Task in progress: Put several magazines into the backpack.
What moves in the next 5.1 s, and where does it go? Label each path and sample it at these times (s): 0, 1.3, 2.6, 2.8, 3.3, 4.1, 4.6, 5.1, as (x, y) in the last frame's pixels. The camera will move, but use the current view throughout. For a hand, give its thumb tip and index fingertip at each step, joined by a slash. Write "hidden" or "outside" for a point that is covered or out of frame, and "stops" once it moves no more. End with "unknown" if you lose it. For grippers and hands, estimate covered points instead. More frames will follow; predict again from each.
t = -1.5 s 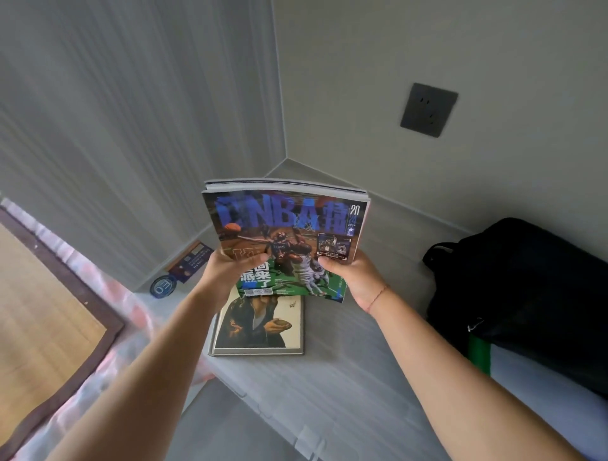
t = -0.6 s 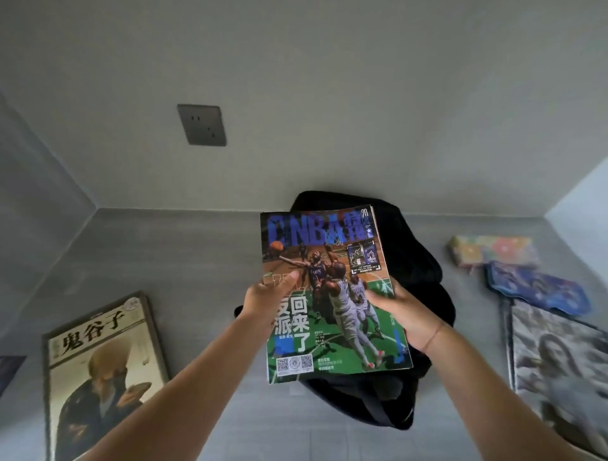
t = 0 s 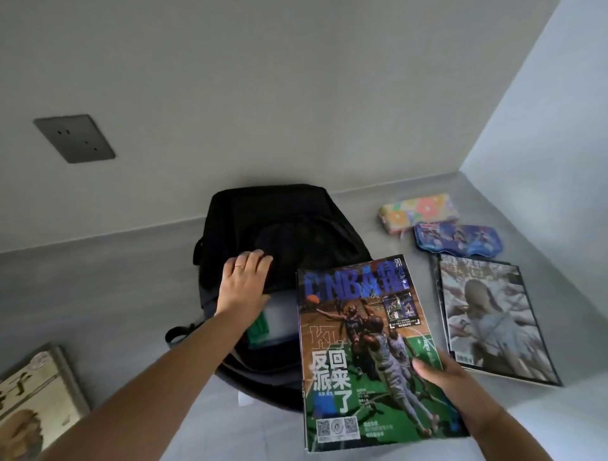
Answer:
stack of NBA basketball magazines: (372, 347) (307, 293) (263, 294) stops
stack of magazines with a girl on the cover: (492, 316) (492, 316) (492, 316) (492, 316) (481, 315) (472, 317) (497, 274) (479, 278)
black Nike backpack: (280, 285) (287, 286) (289, 289) (289, 271) stops
left hand: (270, 291)/(267, 258) (268, 237)/(259, 254) (335, 258)/(323, 234) (389, 268)/(381, 247) (462, 309)/(444, 299) (452, 314)/(449, 302) (458, 281)/(463, 261) (455, 277)/(456, 267)
right hand: (410, 363)/(403, 350) (338, 299)/(338, 294) (390, 275)/(392, 263) (438, 285)/(445, 275) (501, 335)/(513, 318) (508, 329)/(518, 321) (529, 289)/(536, 287) (498, 300)/(499, 293)

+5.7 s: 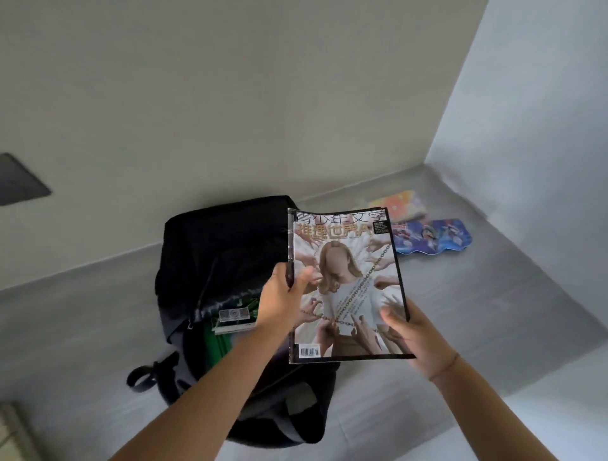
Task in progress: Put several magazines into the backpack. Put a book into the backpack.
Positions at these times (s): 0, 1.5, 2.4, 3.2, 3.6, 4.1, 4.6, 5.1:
stack of magazines with a girl on the cover: (346, 283) (274, 294) (250, 307) stops
beige book with an old man on the cover: (13, 439) (13, 439) (13, 439) (13, 439) outside (3, 402) (210, 311) (323, 357)
left hand: (310, 264)/(300, 271) (207, 276)/(209, 272) (137, 312)/(132, 301) outside outside (8, 414)/(20, 417) (158, 308)/(170, 310) (224, 277)/(225, 268)
right hand: (377, 303)/(370, 287) (299, 308)/(302, 306) (188, 327)/(184, 332) outside outside (95, 381)/(92, 364) (248, 333)/(252, 308) (368, 380)/(362, 360)

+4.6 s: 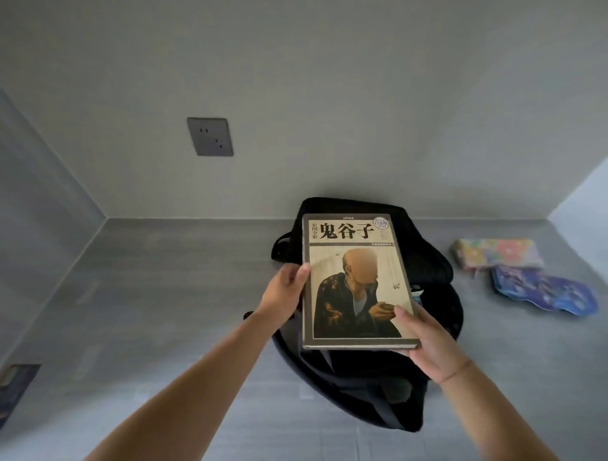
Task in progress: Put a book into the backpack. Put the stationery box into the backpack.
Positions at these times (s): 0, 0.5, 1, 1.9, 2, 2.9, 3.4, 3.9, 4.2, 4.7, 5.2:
beige book with an old man on the cover: (355, 279) (442, 357) (385, 305) (371, 275) (372, 274) (369, 284) stops
blue cartoon stationery box: (543, 290) (543, 290) (543, 290) (543, 290) (543, 290) (543, 290) (543, 290) (545, 289) (550, 279) (510, 235) (447, 246)
black Nike backpack: (371, 309) (360, 294) (367, 294) (367, 299) (366, 298) (364, 272) (364, 272) (364, 272) (364, 272) (364, 272) (362, 291)
left hand: (308, 264)/(308, 270) (352, 259)/(352, 253) (356, 236)/(353, 238) (365, 254)/(361, 253) (362, 253)/(358, 252) (483, 282)/(476, 272) (516, 280)/(489, 273) (525, 289)/(509, 284) (526, 280)/(501, 269) (481, 246)/(462, 233) (353, 236)/(338, 218)
right hand: (393, 307)/(383, 291) (496, 391)/(478, 376) (426, 319)/(415, 312) (390, 281)/(381, 284) (389, 283)/(383, 282) (540, 304)/(535, 301) (590, 302)/(601, 307) (577, 300)/(573, 304) (586, 293)/(598, 289) (545, 244)/(538, 238) (468, 249)/(462, 246)

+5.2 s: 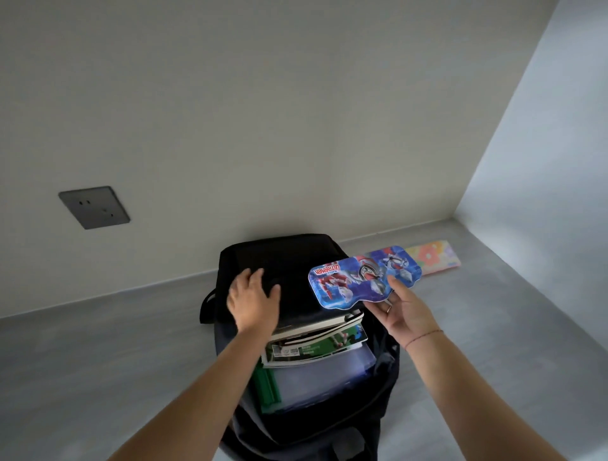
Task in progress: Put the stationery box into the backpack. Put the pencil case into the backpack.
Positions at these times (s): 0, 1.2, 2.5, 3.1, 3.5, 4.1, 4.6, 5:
blue cartoon stationery box: (365, 276) (340, 265) (329, 321) (308, 298) (300, 301) (291, 291) hidden hidden
black Nike backpack: (299, 337) (304, 343) (306, 339) (308, 342) (304, 343) (303, 341) (303, 341) (301, 315)
left hand: (275, 284)/(257, 267) (294, 408)/(303, 404) (286, 291)/(281, 285) (286, 274)/(284, 277) (272, 284)/(271, 282) (268, 285)/(269, 285) (272, 283)/(272, 283) (314, 267)/(311, 265)
right hand: (383, 275)/(378, 272) (359, 259)/(355, 257) (339, 312)/(335, 317) (322, 286)/(319, 295) (302, 307)/(304, 310) (298, 284)/(295, 295) (321, 255)/(293, 273) (368, 267)/(356, 275)

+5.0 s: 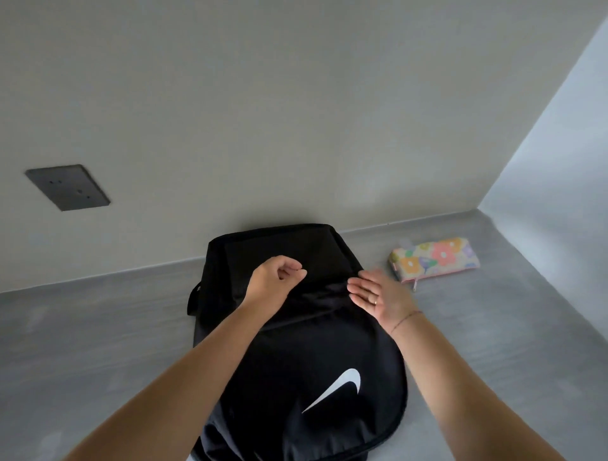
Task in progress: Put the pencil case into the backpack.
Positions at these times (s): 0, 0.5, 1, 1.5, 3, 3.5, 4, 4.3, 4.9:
floral pencil case: (434, 259) (434, 259) (431, 257) (448, 258) (282, 321) (281, 304) (278, 297) (281, 294) (282, 292)
black Nike backpack: (296, 342) (296, 342) (296, 342) (296, 342) (295, 357) (292, 348) stops
left hand: (308, 268)/(306, 265) (405, 256)/(384, 241) (412, 260)/(386, 249) (421, 268)/(405, 256) (255, 280)/(253, 279) (251, 283)/(253, 280) (246, 279)/(244, 278) (250, 280)/(248, 281) (244, 286)/(242, 280)
right hand: (371, 269)/(358, 275) (460, 253)/(468, 256) (462, 251)/(481, 252) (466, 255)/(472, 245) (293, 300)/(292, 308) (300, 284)/(304, 292) (282, 286)/(287, 289) (279, 279)/(292, 293) (287, 275)/(296, 291)

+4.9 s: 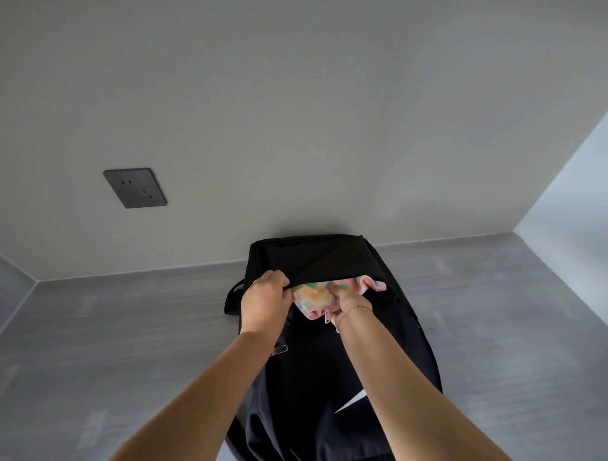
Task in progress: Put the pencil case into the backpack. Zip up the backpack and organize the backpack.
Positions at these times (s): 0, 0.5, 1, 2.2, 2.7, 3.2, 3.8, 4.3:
floral pencil case: (325, 295) (346, 280) (364, 273) (365, 293) stops
left hand: (285, 288)/(283, 282) (292, 290)/(292, 282) (321, 302)/(331, 291) (320, 302)/(319, 285) (286, 286)/(283, 285) (298, 319)/(290, 304) (296, 316)/(292, 305) (294, 312)/(294, 313)
right hand: (323, 282)/(331, 298) (327, 282)/(327, 278) (352, 279)/(353, 273) (374, 309)/(376, 305) (371, 283)/(371, 279) (300, 305)/(305, 299) (304, 304)/(298, 299) (301, 305)/(304, 306)

